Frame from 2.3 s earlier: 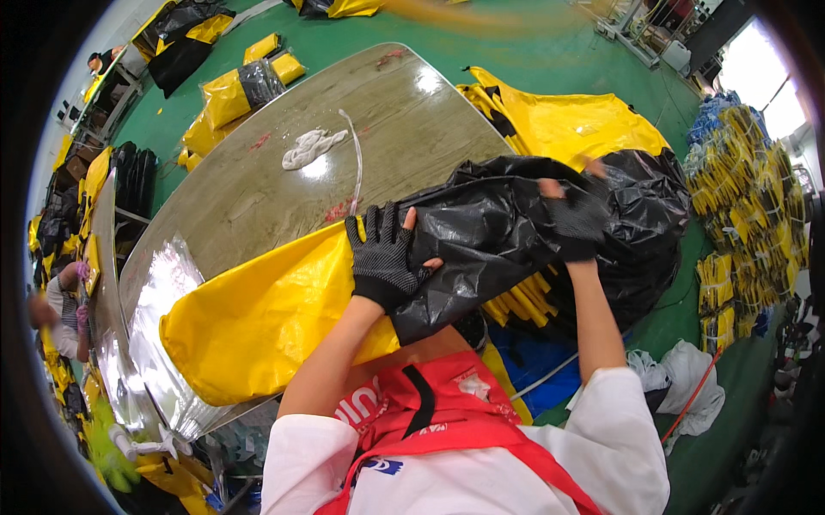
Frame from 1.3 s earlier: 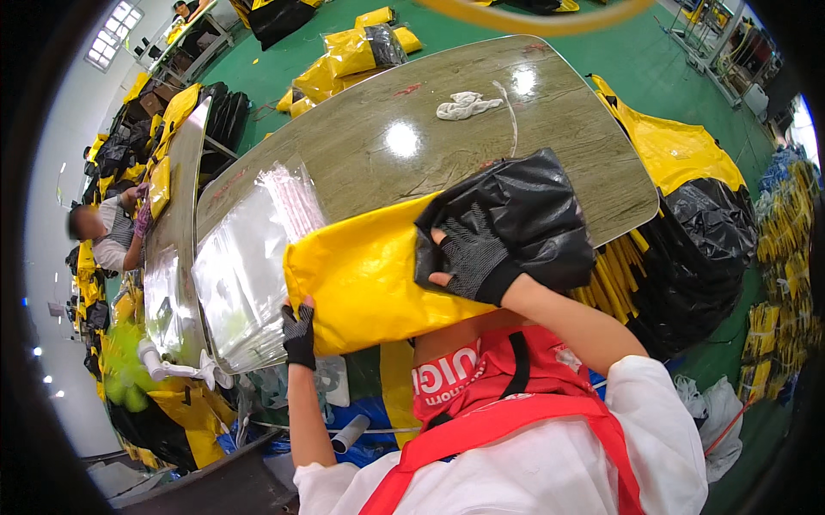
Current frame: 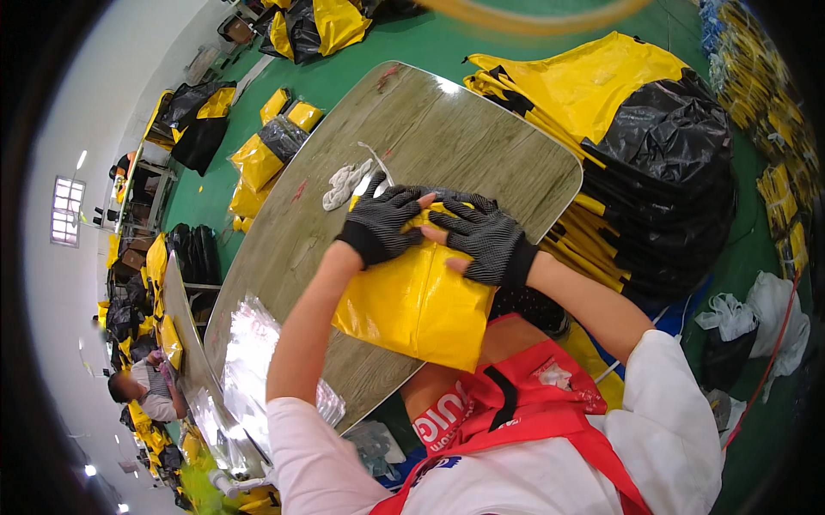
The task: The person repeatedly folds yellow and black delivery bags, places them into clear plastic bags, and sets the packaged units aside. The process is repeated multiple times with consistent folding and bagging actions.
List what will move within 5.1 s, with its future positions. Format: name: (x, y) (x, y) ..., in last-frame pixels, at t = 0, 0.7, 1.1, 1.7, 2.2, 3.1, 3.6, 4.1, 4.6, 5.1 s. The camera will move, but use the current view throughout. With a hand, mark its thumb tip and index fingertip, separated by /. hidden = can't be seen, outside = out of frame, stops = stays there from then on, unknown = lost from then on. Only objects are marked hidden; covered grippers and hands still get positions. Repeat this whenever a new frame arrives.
yellow and black delivery bag: (419, 283) (416, 279) (426, 289) (451, 293) (454, 299) (406, 407) (410, 400) (420, 397) (451, 387) (455, 393)
clear plastic bag: (264, 367) (264, 367) (277, 391) (344, 337) (342, 337) (325, 328) (329, 308) (343, 300) (370, 306) (381, 308)
left hand: (424, 229)/(427, 199) (392, 329)/(382, 320) (281, 373)/(263, 365) (356, 349)/(346, 330) (355, 349)/(344, 329) (358, 401)/(346, 377) (356, 403)/(329, 384) (349, 394)/(354, 379) (422, 428)/(420, 413) (423, 449)/(425, 418)
right hand: (447, 266)/(431, 228) (481, 275)/(472, 260) (484, 281)/(470, 267) (496, 264)/(482, 250) (502, 266)/(492, 258) (381, 307)/(388, 300) (426, 324)/(429, 311) (438, 326)/(441, 311) (503, 375)/(498, 353) (515, 406)/(508, 361)

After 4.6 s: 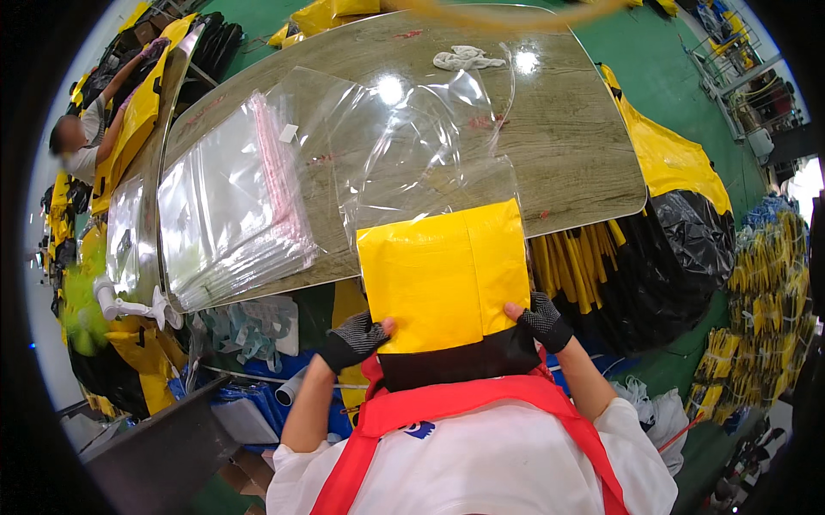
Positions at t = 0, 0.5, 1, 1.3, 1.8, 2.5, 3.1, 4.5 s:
yellow and black delivery bag: (446, 296) (453, 303) (446, 306) (457, 306) (462, 304) (467, 300) (472, 286) (494, 200)
clear plastic bag: (428, 167) (447, 175) (445, 211) (460, 241) (460, 253) (470, 259) (476, 268) (555, 227)
left hand: (394, 323)/(390, 306) (387, 347)/(394, 315) (380, 314)/(378, 278) (391, 303)/(398, 291) (406, 380)/(403, 331) (409, 355)/(403, 327) (423, 327)/(416, 309) (526, 239)/(556, 173)
right hand: (506, 311)/(502, 290) (510, 346)/(515, 301) (504, 293)/(499, 268) (517, 283)/(516, 268) (521, 366)/(521, 318) (525, 316)/(517, 299) (519, 328)/(514, 307) (539, 229)/(553, 188)

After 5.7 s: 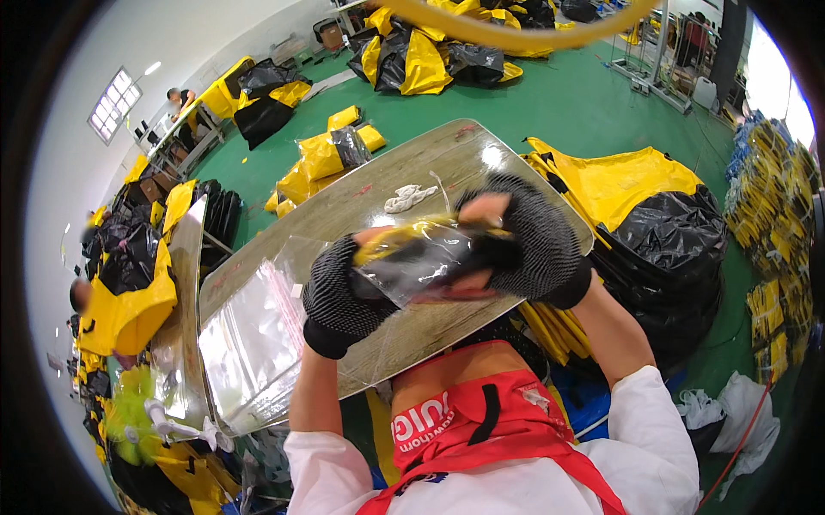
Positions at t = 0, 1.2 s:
yellow and black delivery bag: (425, 257) (364, 297)
clear plastic bag: (423, 261) (344, 280)
left hand: (408, 301)/(373, 231) (168, 313)/(201, 283)
right hand: (467, 287)/(478, 217) (506, 110)/(486, 130)

